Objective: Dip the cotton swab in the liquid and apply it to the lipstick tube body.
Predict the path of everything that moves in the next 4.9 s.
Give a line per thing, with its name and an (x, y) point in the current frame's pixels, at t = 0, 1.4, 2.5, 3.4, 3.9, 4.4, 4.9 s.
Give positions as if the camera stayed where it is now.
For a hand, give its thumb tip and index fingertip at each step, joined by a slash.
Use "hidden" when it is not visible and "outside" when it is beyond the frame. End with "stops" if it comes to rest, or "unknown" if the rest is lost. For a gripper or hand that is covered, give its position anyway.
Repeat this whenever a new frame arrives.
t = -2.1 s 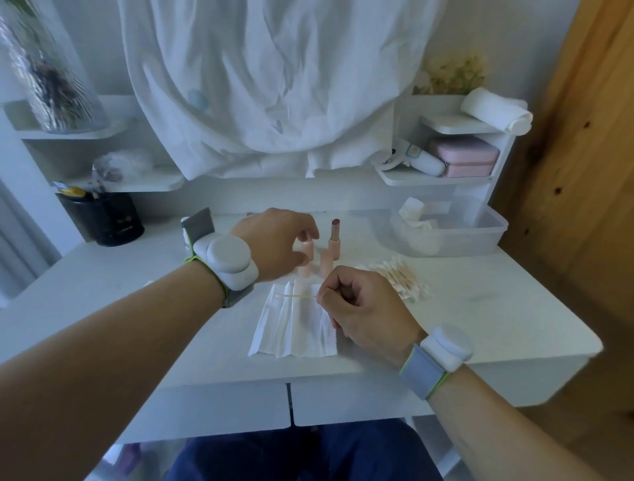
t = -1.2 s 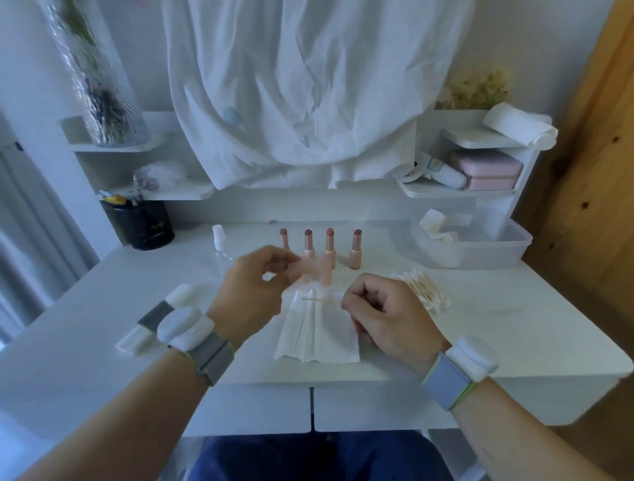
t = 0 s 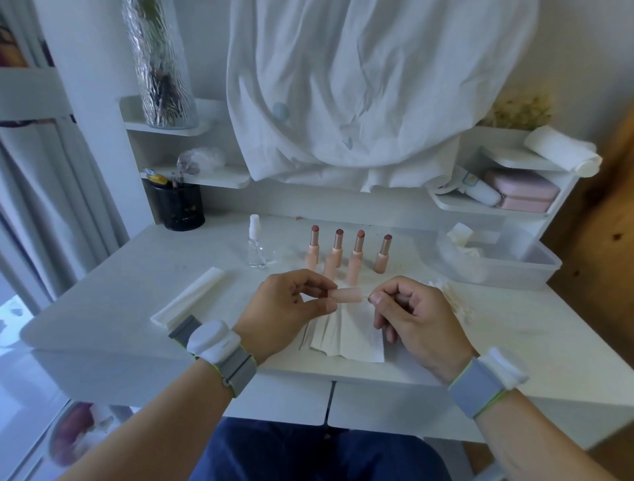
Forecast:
translucent pink lipstick cap: (345, 296) (345, 294) (344, 292) (334, 284) (332, 281) stops
left hand: (333, 300)/(333, 289) (331, 298)/(330, 288) (330, 292)/(330, 286) (320, 283)/(320, 277) (316, 281)/(317, 276) stops

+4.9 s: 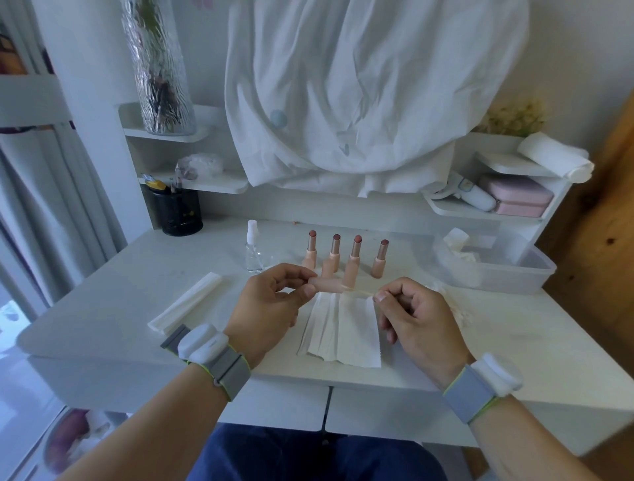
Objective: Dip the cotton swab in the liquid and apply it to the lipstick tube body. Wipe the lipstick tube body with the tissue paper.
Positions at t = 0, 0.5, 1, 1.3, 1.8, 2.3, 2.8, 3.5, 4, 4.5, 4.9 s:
wooden cotton swab: (361, 292) (360, 291) (361, 286) (361, 286) (363, 299) (360, 295) (348, 312) (349, 311) (413, 261) (480, 238) (468, 239)
translucent pink lipstick cap: (326, 285) (324, 284) (324, 282) (322, 279) (339, 297) (327, 283) (373, 250) (380, 276) stops
left hand: (308, 286)/(312, 280) (306, 284)/(310, 279) (306, 285)/(310, 279) (304, 283)/(306, 277) (323, 302)/(323, 289) (308, 287)/(312, 278) (386, 246)/(389, 245) (391, 263)/(397, 249) (384, 237)/(386, 250) (454, 246)/(454, 256) (450, 257)/(452, 269)
right hand: (382, 295)/(379, 309) (383, 295)/(379, 307) (384, 291)/(379, 305) (385, 291)/(378, 305) (376, 297)/(373, 312) (382, 294)/(377, 308) (371, 310)/(372, 325) (371, 307)/(372, 323) (434, 260)/(432, 273) (501, 234)/(501, 246) (487, 235)/(482, 248)

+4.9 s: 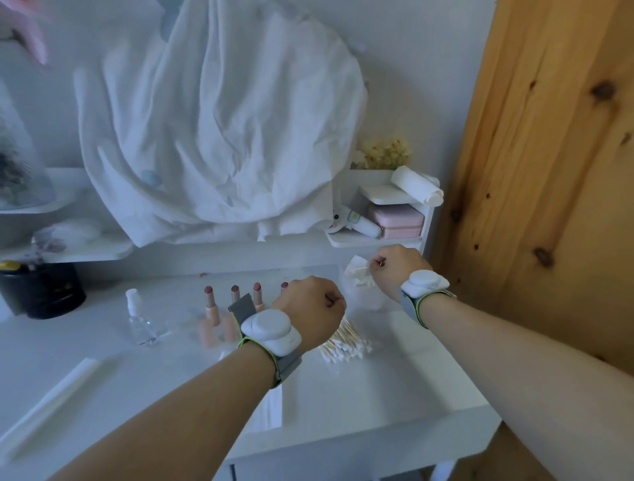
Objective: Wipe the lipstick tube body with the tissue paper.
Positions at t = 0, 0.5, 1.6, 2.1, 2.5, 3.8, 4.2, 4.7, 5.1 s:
pink lipstick tube with metal neck: (284, 287) (284, 287) (284, 287) (284, 287) (285, 301) (220, 351) (222, 353) (223, 349) (224, 346)
left hand: (338, 294)/(343, 304) (319, 297)/(329, 307) (221, 375)/(213, 366) (218, 362)/(215, 358) (238, 342)/(241, 344) (224, 366)/(216, 364) (224, 373)/(220, 373) (225, 371)/(206, 375) (217, 354)/(225, 355)
right hand: (374, 262)/(374, 275) (371, 258)/(383, 279) (269, 364)/(280, 374) (292, 310)/(300, 313) (280, 293)/(286, 295) (218, 350)/(219, 355) (220, 350)/(220, 360) (222, 344)/(222, 354) (228, 341)/(222, 352)

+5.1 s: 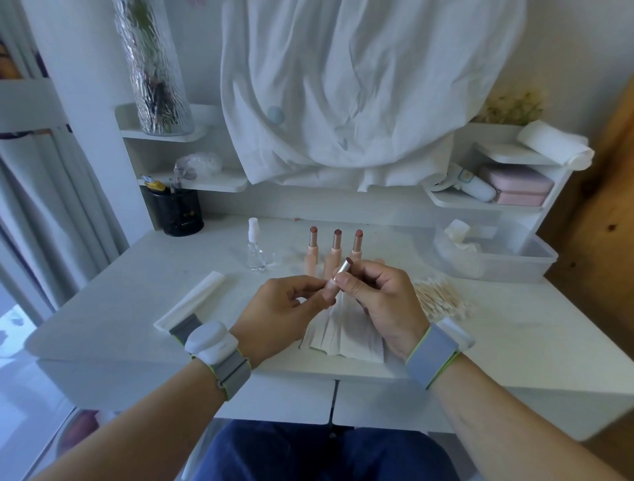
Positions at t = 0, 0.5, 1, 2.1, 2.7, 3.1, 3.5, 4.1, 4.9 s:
pink lipstick tube with metal neck: (336, 279) (336, 280) (335, 281) (324, 277) (319, 278) (300, 260) (305, 265) (322, 274) (324, 291)
creased white tissue sheet: (344, 332) (344, 332) (344, 332) (344, 332) (334, 317) (312, 329) (314, 328) (330, 265) (326, 266)
left hand: (334, 283)/(337, 286) (335, 295)/(327, 291) (331, 284)/(334, 289) (321, 282)/(321, 286) (319, 280)/(319, 289) (298, 261)/(300, 274) (303, 264)/(304, 277) (319, 278)/(319, 283) (325, 289)/(329, 290)
right hand: (339, 275)/(335, 284) (336, 276)/(334, 281) (337, 274)/(333, 279) (372, 293)/(382, 305) (354, 288)/(366, 301) (300, 308)/(320, 318) (323, 332)/(321, 334) (345, 271)/(340, 265) (338, 284)/(334, 268)

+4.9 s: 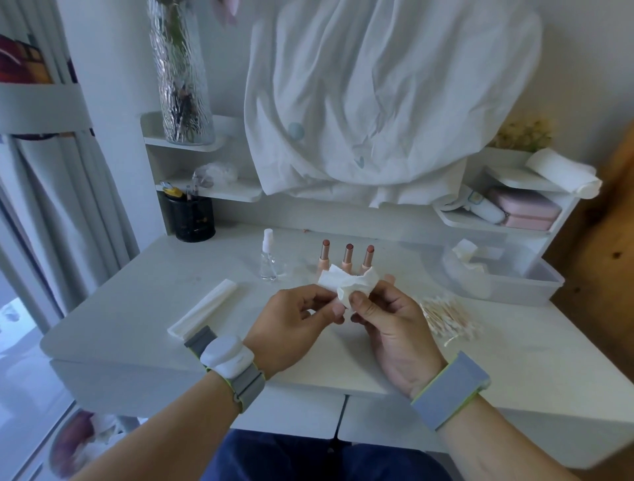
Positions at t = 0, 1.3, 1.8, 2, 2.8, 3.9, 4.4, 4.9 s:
left hand: (339, 304)/(342, 305) (339, 298)/(336, 305) (341, 294)/(341, 312) (338, 294)/(341, 307) (334, 302)/(341, 318) (341, 307)/(342, 307) stops
right hand: (353, 299)/(349, 283) (358, 297)/(354, 279) (361, 295)/(359, 276) (359, 295)/(359, 277) (351, 297)/(350, 279) (353, 299)/(354, 281) stops

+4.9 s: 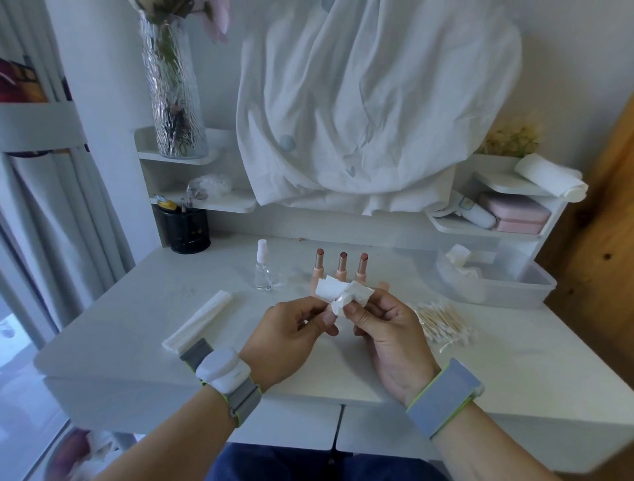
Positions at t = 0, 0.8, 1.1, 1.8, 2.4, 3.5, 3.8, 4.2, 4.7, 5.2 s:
translucent pink lipstick cap: (382, 287) (382, 287) (382, 287) (381, 293) (358, 272) (336, 294) (353, 276) (379, 261) (380, 268) (382, 270)
pink lipstick tube with metal neck: (331, 313) (316, 283) (317, 283) (331, 300) (329, 301) (318, 307) (340, 293) (377, 275) (379, 281) (380, 284)
creased white tissue sheet: (344, 294) (343, 330) (336, 334) stops
left hand: (328, 309)/(338, 313) (309, 284)/(315, 306) (309, 285)/(316, 306) (327, 298)/(323, 311) (324, 298)/(324, 312) (314, 304)/(320, 315) (326, 305)/(327, 297) (319, 308)/(325, 301) stops
right hand: (348, 307)/(345, 293) (352, 335)/(344, 324) (357, 319)/(349, 303) (379, 291)/(380, 289) (368, 264)/(362, 262) (348, 293)/(338, 281) (362, 262)/(358, 261) (385, 255)/(382, 258) (383, 264)/(380, 265) (372, 282)/(375, 255)

